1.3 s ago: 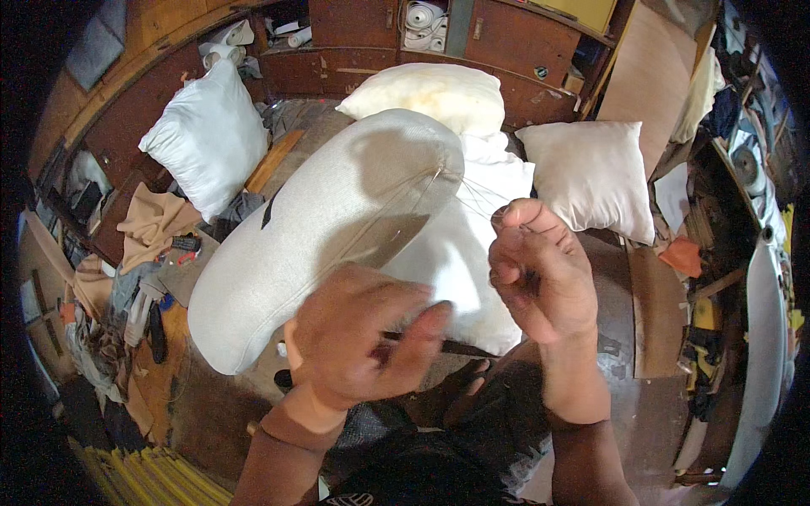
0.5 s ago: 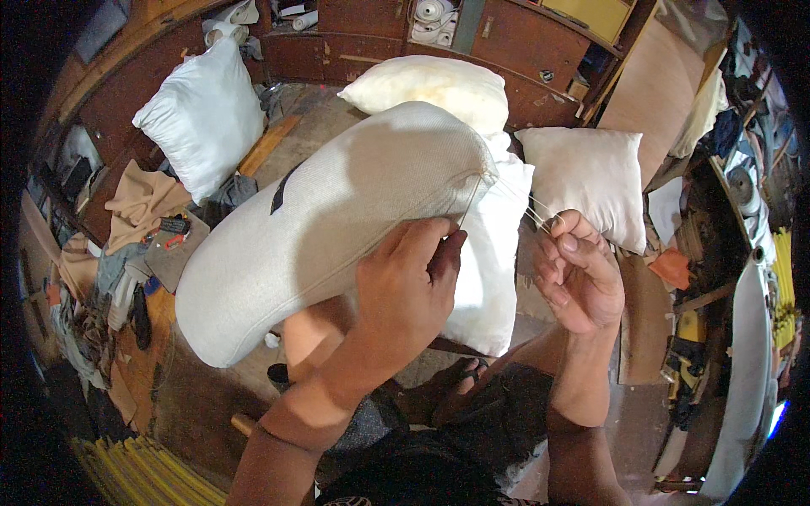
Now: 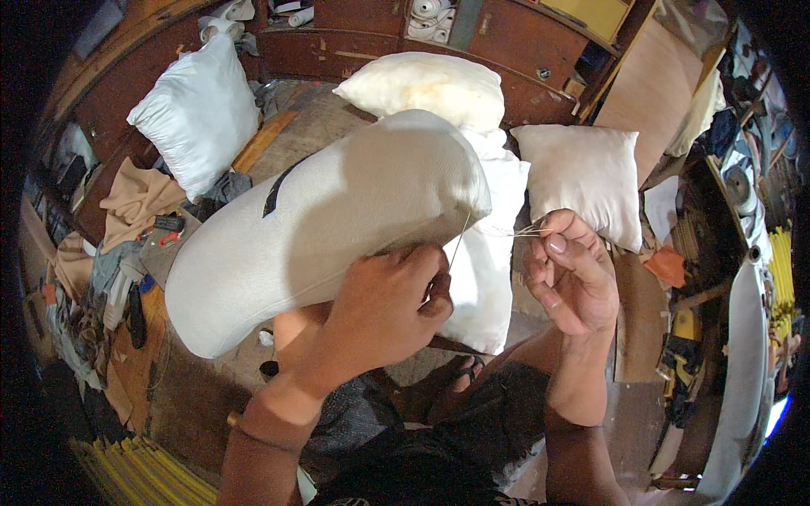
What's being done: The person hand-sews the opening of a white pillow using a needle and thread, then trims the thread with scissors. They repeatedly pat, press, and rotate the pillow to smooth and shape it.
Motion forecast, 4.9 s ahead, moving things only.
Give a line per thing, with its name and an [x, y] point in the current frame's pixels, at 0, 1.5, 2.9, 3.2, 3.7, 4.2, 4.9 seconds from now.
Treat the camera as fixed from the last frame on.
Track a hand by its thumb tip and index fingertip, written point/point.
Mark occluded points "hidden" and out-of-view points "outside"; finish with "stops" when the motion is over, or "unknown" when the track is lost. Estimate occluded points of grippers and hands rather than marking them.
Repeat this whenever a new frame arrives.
off-white woven pillow with black mark: [327, 225] [331, 222] [348, 203] [365, 214] [372, 208] [346, 206] [356, 197]
sewing needle with thread: [525, 231] [435, 240] [424, 227] [409, 254] [390, 327] [377, 335] [397, 339]
left hand: [439, 289]/[430, 275] [413, 302]/[385, 316] [403, 245]/[425, 205] [399, 156]/[410, 153] [390, 153]/[397, 158] [393, 271]/[400, 253] [414, 231]/[431, 238]
right hand: [554, 240]/[543, 228] [452, 239]/[450, 225] [428, 226]/[408, 229] [403, 272]/[386, 278] [414, 378]/[401, 370] [427, 451]/[417, 446] [430, 435]/[415, 428]

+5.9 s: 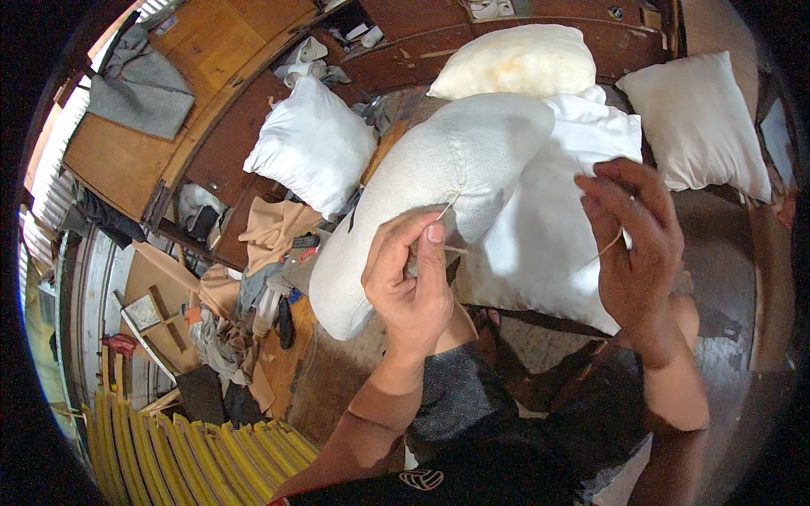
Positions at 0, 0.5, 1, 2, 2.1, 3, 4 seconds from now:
off-white woven pillow with black mark: [420, 192] [428, 182] [432, 180] [430, 183] [430, 184] [425, 184] [422, 199]
sewing needle with thread: [576, 221] [498, 169] [480, 172] [480, 184] [480, 184] [469, 183] [474, 287]
left hand: [434, 228]/[430, 214] [447, 234]/[447, 222] [431, 233]/[432, 218] [431, 229]/[434, 218] [432, 226]/[434, 216] [442, 210]/[443, 201] [478, 391]/[477, 387]
right hand: [591, 204]/[585, 176] [519, 172]/[507, 162] [508, 182]/[499, 168] [506, 171]/[495, 169] [503, 170]/[491, 171] [496, 158]/[479, 166] [515, 236]/[503, 217]

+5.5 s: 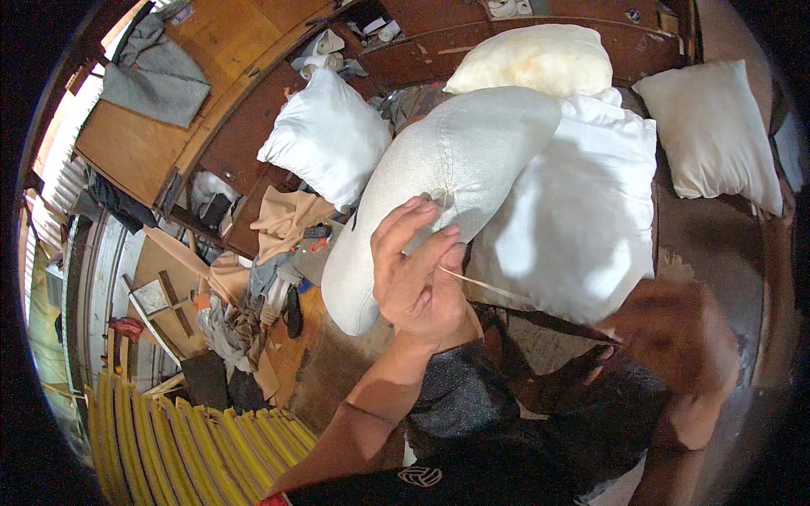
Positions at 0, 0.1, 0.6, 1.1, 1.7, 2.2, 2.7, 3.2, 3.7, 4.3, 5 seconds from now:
off-white woven pillow with black mark: [428, 187] [424, 192] [422, 192] [425, 191] [429, 188] [429, 189] [428, 191] [425, 193] [426, 192] [423, 201] [417, 211]
sewing needle with thread: [506, 293] [535, 276] [565, 260] [486, 176] [480, 181] [477, 180] [475, 181] [474, 183] [471, 184] [409, 271] [421, 333]
left hand: [464, 244]/[461, 232] [455, 245]/[449, 235] [434, 248]/[433, 223] [470, 195]/[456, 191] [459, 192]/[454, 189] [457, 193]/[452, 189] [455, 191]/[451, 185] [447, 186]/[445, 178] [441, 201]/[454, 182] [397, 297]/[393, 293] [392, 337]/[422, 316]
right hand: [624, 347]/[611, 325] [644, 295]/[638, 280] [620, 179]/[616, 159] [518, 170]/[512, 156] [516, 171]/[507, 158] [511, 172]/[503, 160] [509, 166]/[502, 158] [504, 162]/[495, 163] [498, 155]/[485, 162] [536, 206]/[521, 192] [441, 422]/[412, 406]

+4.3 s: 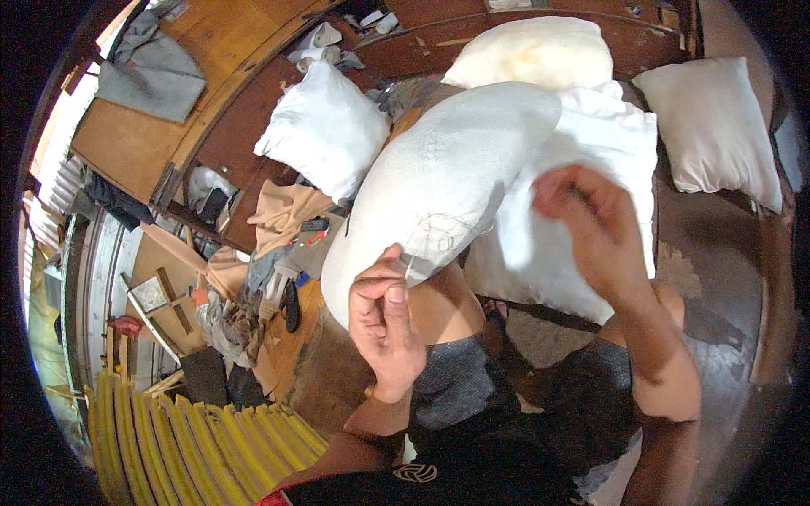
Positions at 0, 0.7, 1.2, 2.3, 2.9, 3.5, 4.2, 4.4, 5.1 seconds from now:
sewing needle with thread: [413, 259] [425, 323] [445, 325] [489, 170] [482, 170] stops
left hand: [400, 285]/[396, 281] [395, 327]/[425, 306] [446, 200]/[462, 197] [440, 181]/[441, 159] [457, 174]/[457, 155] [462, 169]/[460, 160] stops
right hand: [544, 194]/[527, 180] [445, 414]/[415, 398] [461, 455]/[453, 447] [518, 176]/[512, 157] [508, 185]/[505, 167] [509, 187]/[503, 172] [508, 186]/[512, 172] [507, 188]/[513, 175] [499, 189]/[496, 173]

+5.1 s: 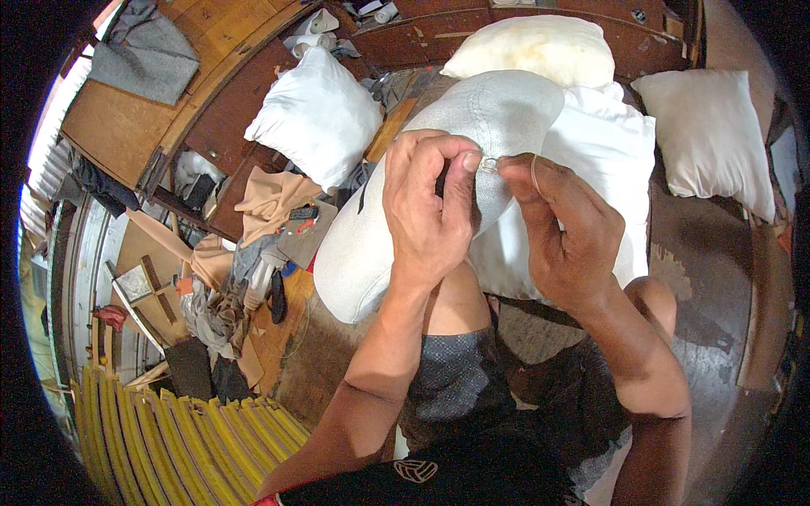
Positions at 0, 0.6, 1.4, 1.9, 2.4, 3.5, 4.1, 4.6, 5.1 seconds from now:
sewing needle with thread: [490, 163] [489, 164] [500, 168] [504, 162] [498, 168] [492, 178] [476, 234] [470, 259] [473, 263]
left hand: [471, 157]/[468, 151] [472, 156]/[468, 149] [479, 161]/[476, 157] [484, 194]/[476, 167] [472, 189]/[478, 170] [478, 188]/[474, 178] [477, 260]/[470, 260] [489, 318]/[484, 317] [437, 247]/[430, 224]
right hand: [513, 184]/[511, 166] [516, 194]/[504, 178] [527, 132]/[511, 154] [538, 154]/[529, 143] [531, 139]/[516, 148] [524, 139]/[521, 151] [517, 226]/[519, 225] [486, 279]/[480, 271] [490, 336]/[492, 321]

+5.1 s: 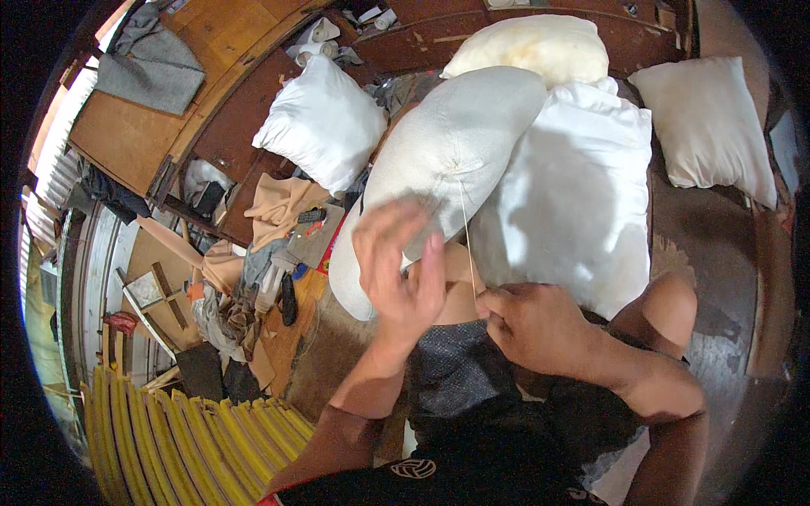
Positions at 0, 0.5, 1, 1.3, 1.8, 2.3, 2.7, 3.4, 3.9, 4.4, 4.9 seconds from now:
off-white woven pillow with black mark: [433, 175] [432, 170] [428, 173] [431, 173] [441, 165] [484, 146] [474, 150] [423, 176] [413, 179] [419, 176] [423, 176]
sewing needle with thread: [470, 253] [468, 254] [460, 169] [465, 161] [469, 150] hidden hidden [460, 197] [463, 200] [458, 203] [457, 202]
red-handled scissors: hidden hidden hidden hidden hidden [661, 385] [611, 396] [714, 305] [555, 261] [548, 245] [545, 241]
left hand: [433, 237]/[425, 215] [451, 189]/[432, 164] [461, 183]/[441, 157] [462, 185]/[449, 154] [464, 160]/[449, 152] [400, 159]/[368, 147] [391, 186]/[381, 179] [447, 214]/[442, 211] [450, 214]/[448, 212] stops
right hand: [488, 323]/[491, 308] [498, 325]/[493, 315] [485, 162]/[472, 145] [491, 138]/[481, 126] [503, 151]/[491, 136] [699, 273]/[698, 264] [624, 396]/[629, 395] [691, 319]/[703, 288] [546, 289]/[557, 287] [542, 272]/[553, 271] [547, 274]/[548, 264]

